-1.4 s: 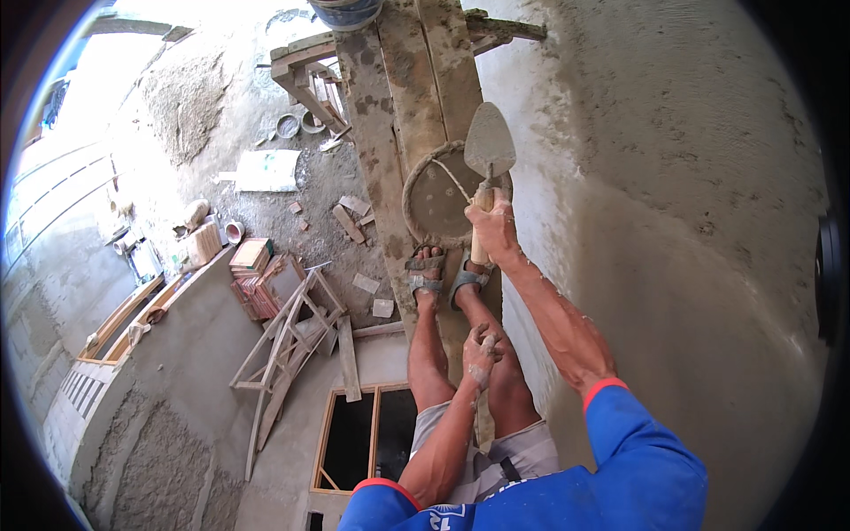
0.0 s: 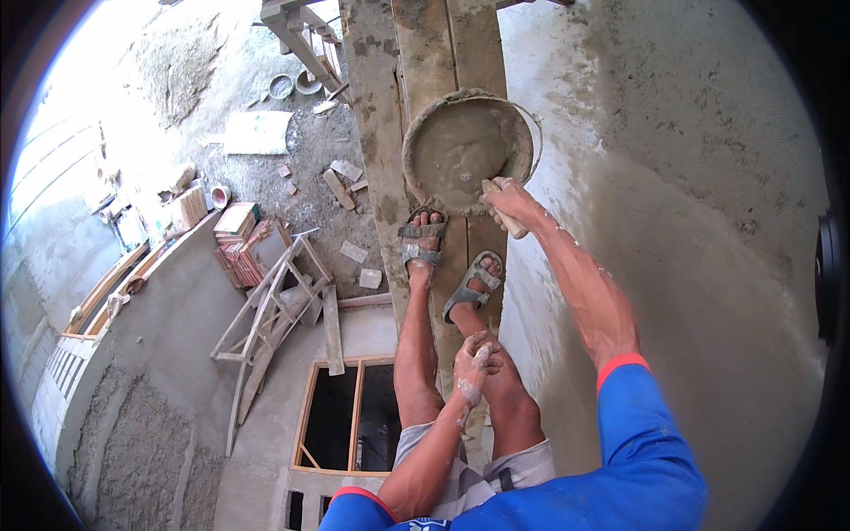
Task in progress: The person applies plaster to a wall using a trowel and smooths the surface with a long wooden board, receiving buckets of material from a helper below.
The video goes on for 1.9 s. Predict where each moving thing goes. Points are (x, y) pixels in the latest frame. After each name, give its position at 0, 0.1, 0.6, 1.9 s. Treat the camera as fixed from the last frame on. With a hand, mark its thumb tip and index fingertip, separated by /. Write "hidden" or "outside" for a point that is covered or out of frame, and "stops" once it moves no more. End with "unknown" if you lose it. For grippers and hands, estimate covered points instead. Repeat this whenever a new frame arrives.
metal trowel with wooden handle: (491, 194) (491, 201) (536, 175) (505, 208)
right hand: (487, 200)/(489, 197) (491, 210)/(490, 204) (546, 195)/(542, 179) (501, 218)/(497, 204)

